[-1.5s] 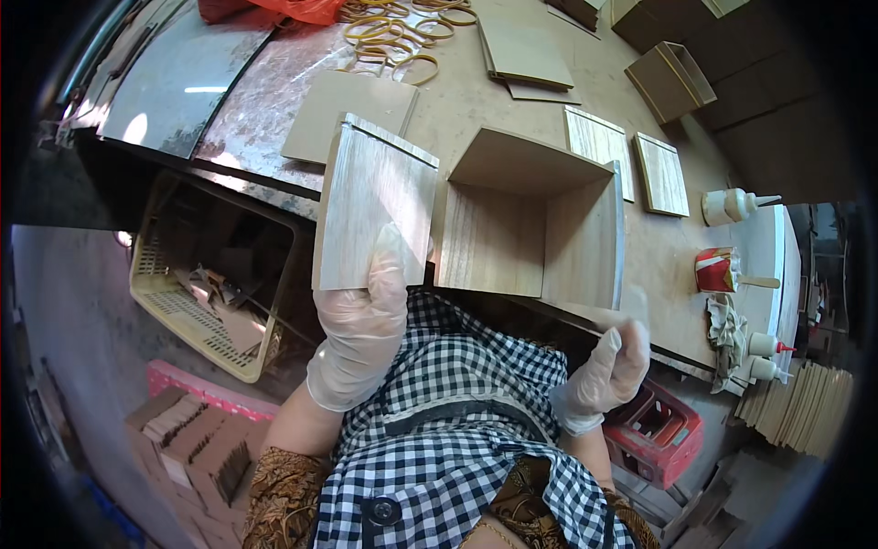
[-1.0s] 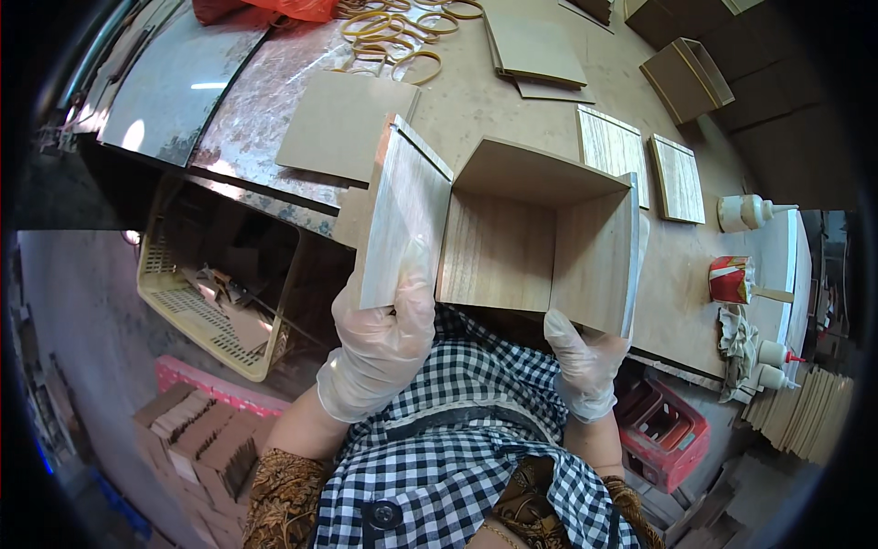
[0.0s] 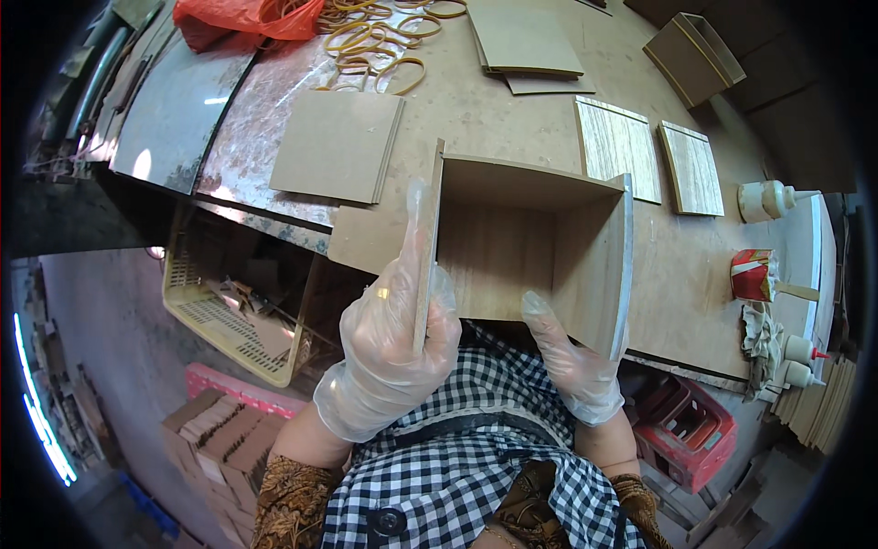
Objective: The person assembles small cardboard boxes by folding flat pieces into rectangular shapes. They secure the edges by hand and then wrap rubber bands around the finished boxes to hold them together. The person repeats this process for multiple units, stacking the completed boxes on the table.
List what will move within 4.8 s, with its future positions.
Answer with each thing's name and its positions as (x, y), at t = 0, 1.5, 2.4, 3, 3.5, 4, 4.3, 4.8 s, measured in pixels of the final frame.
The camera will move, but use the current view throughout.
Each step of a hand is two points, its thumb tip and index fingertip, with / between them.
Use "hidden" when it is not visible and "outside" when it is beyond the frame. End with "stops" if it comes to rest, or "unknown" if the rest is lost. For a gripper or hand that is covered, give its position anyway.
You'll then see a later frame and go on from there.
partly assembled box: (532, 250) (527, 239) (515, 237) stops
grooved wood-grain side panel: (429, 244) (432, 221) (428, 239) (427, 238) (422, 229) stops
left hand: (427, 300)/(419, 218) (422, 256)/(399, 204) (380, 194)/(446, 143) (397, 199)/(441, 146) (396, 204)/(423, 141) (409, 199)/(431, 142) (410, 196)/(439, 139) (413, 206)/(443, 143)
right hand: (523, 314)/(572, 259) (686, 272)/(618, 175) (642, 197)/(559, 146) (602, 203)/(559, 146) (606, 205)/(573, 150) (582, 204)/(559, 150) stops

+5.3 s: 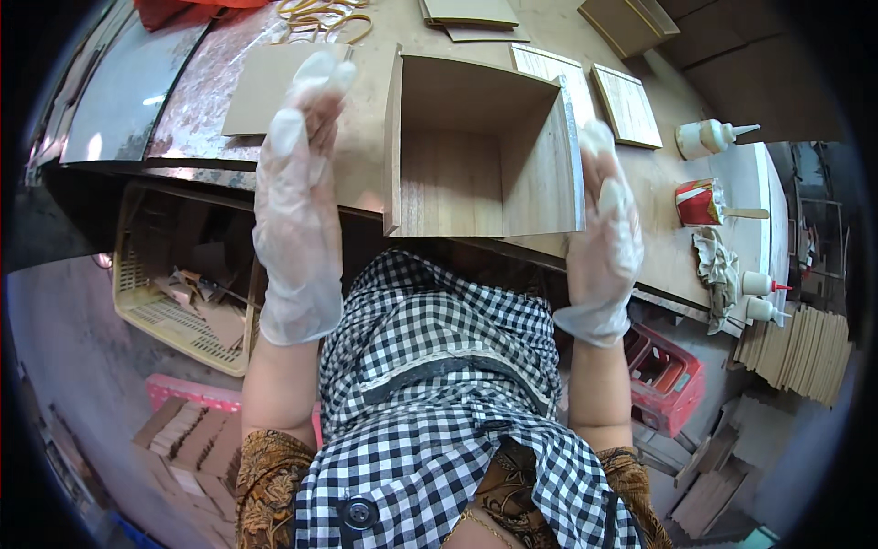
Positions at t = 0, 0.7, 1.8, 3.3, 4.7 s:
partly assembled box: (477, 151) (476, 156) (492, 138) stops
grooved wood-grain side panel: (392, 144) (391, 150) (417, 110) stops
grooved wood-grain side panel: (556, 74) (556, 74) (556, 74) (541, 70) (624, 228)
left hand: (280, 129)/(318, 81) (397, 223)/(386, 179) (370, 227)/(334, 151) (375, 266)/(331, 175) (599, 231)/(570, 167)
right hand: (614, 199)/(603, 149) (510, 229)/(507, 203) (548, 237)/(594, 127) (529, 118)/(534, 11) (565, 305)/(721, 42)

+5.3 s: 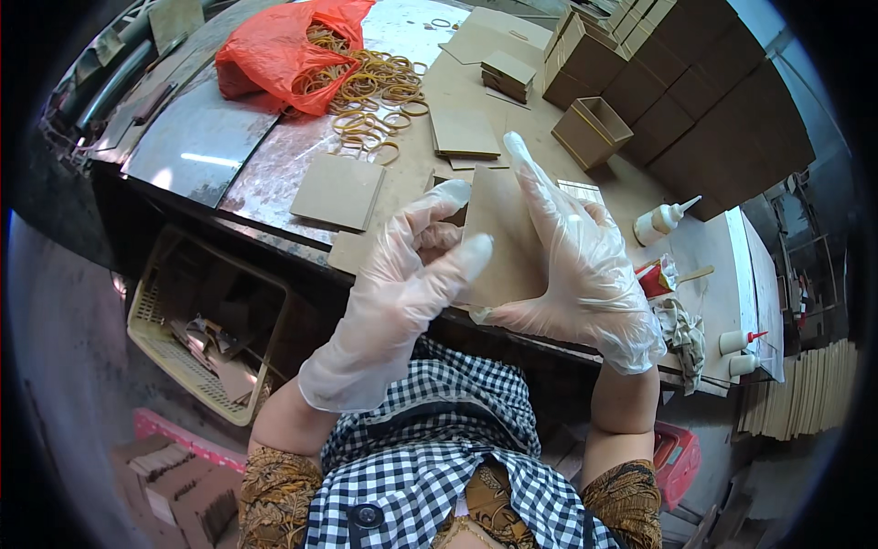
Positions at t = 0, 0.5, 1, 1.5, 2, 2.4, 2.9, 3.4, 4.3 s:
partly assembled box: (447, 185) (447, 185) (447, 185) (447, 238) hidden hidden hidden hidden hidden
grooved wood-grain side panel: (428, 219) (428, 219) (428, 219) (424, 238) (430, 242) (432, 242) (433, 241) (439, 241) (440, 246)
grooved wood-grain side panel: (505, 240) (507, 280) (500, 234) (472, 214) (458, 211) (460, 218) (461, 219) (456, 213) (452, 221)
left hand: (475, 246)/(457, 199) (443, 208)/(405, 137) (397, 275)/(381, 194) (421, 313)/(422, 193) (423, 316)/(425, 193) (423, 318)/(426, 191) (426, 313)/(427, 190) (432, 312)/(430, 187) (430, 305)/(434, 185)
right hand: (496, 310)/(524, 148) (498, 370)/(517, 185) (502, 323)/(511, 166) (495, 298)/(483, 169) (474, 307)/(478, 176) (494, 301)/(472, 174) (493, 306)/(476, 174) (490, 302)/(474, 167) (479, 305)/(473, 182)

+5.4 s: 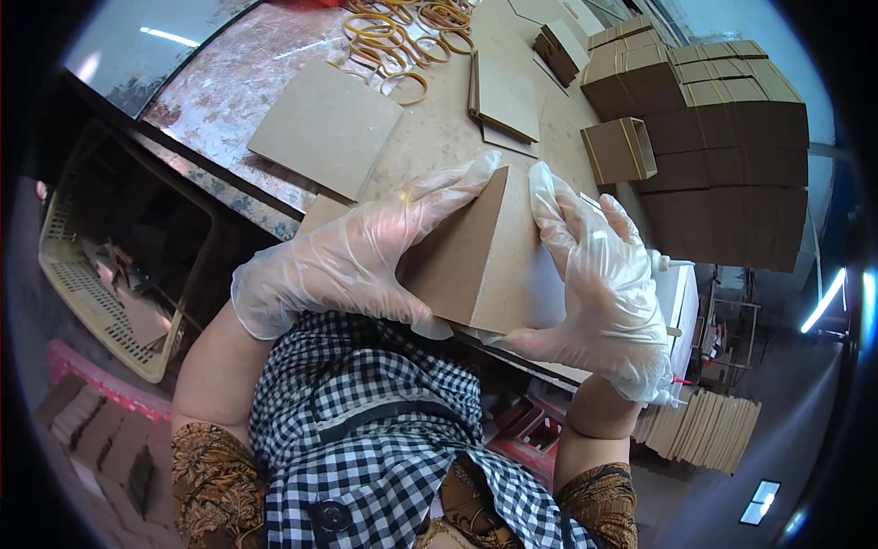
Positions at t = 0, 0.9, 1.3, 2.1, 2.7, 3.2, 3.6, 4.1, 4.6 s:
partly assembled box: hidden (530, 289) (508, 310) (512, 305) (532, 313) (516, 314) (520, 310) (509, 299) (529, 298)
grooved wood-grain side panel: (521, 258) (528, 259) (506, 264) (519, 265) (538, 280) (530, 287) (530, 283) (542, 270) (533, 266)
left hand: (429, 324)/(484, 172) (465, 379)/(588, 216) (447, 334)/(555, 219) (468, 381)/(557, 210) (505, 349)/(577, 211) (498, 341)/(593, 237) (492, 344)/(588, 230) (530, 391)/(601, 182) (506, 381)/(550, 191)
right hand: (519, 327)/(544, 175) (468, 341)/(563, 241) (476, 318)/(548, 241) (468, 338)/(551, 232) (487, 322)/(584, 222) (482, 308)/(562, 225) (485, 308)/(565, 225) (457, 327)/(556, 229) (483, 378)/(560, 233)

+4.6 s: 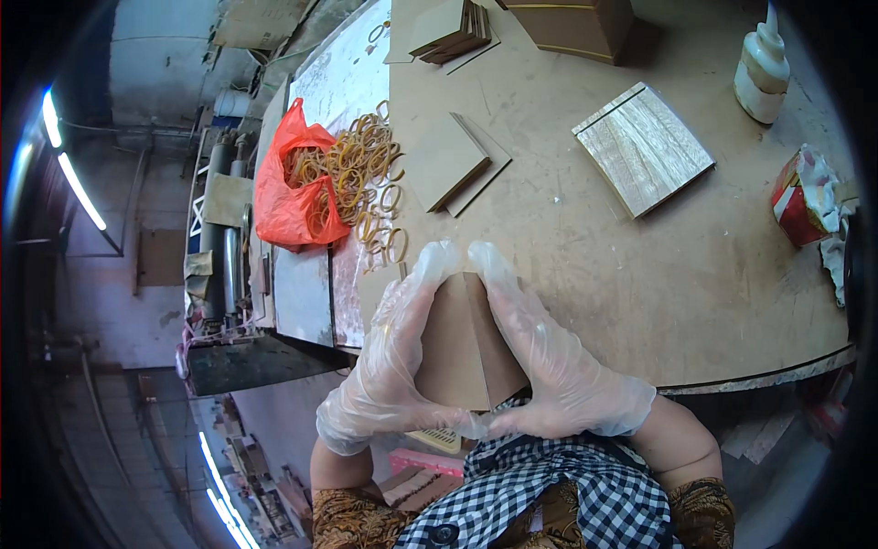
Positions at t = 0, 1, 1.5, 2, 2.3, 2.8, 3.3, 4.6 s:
partly assembled box: (499, 354) (497, 335) (498, 333) (498, 349) (498, 351) (510, 350) (513, 337) (514, 336)
left hand: (474, 437)/(431, 267) (477, 413)/(432, 278) (476, 411)/(433, 270) (469, 421)/(426, 260) (463, 411)/(433, 275) (470, 406)/(445, 283) (382, 299)/(396, 266) (411, 297)/(410, 283)
right hand: (484, 432)/(486, 275) (469, 403)/(473, 245) (468, 403)/(469, 259) (492, 442)/(474, 250) (484, 427)/(461, 255) (497, 424)/(475, 257) (466, 270)/(461, 269) (477, 261)/(477, 275)

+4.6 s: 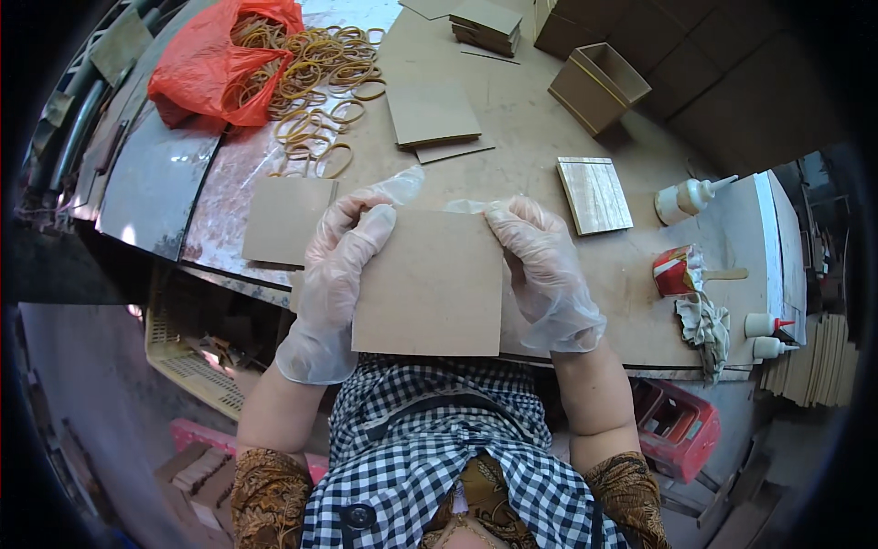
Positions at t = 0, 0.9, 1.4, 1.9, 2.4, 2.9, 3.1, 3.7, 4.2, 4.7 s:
partly assembled box: (505, 285) (500, 294) (487, 300) (474, 308) (473, 312) (474, 311) (474, 311) (472, 311) (470, 305) (472, 331)
grooved wood-grain side panel: (429, 283) (418, 279) (419, 280) (410, 284) stops
left hand: (384, 216)/(386, 201) (373, 210)/(378, 194) (376, 214)/(390, 193) (367, 216)/(376, 193) (359, 220)/(367, 193) (354, 223)/(366, 206) (359, 223)/(362, 201) (359, 223)/(363, 194) (367, 218)/(378, 198) (368, 214)/(382, 200)
right hand: (489, 209)/(475, 221) (519, 209)/(470, 209) (491, 221)/(459, 204) (471, 231)/(452, 222) (478, 229)/(450, 222) (478, 226)/(452, 221) (477, 227)/(453, 219) (466, 226)/(457, 235) (468, 222)/(454, 228) (464, 224)/(436, 202)

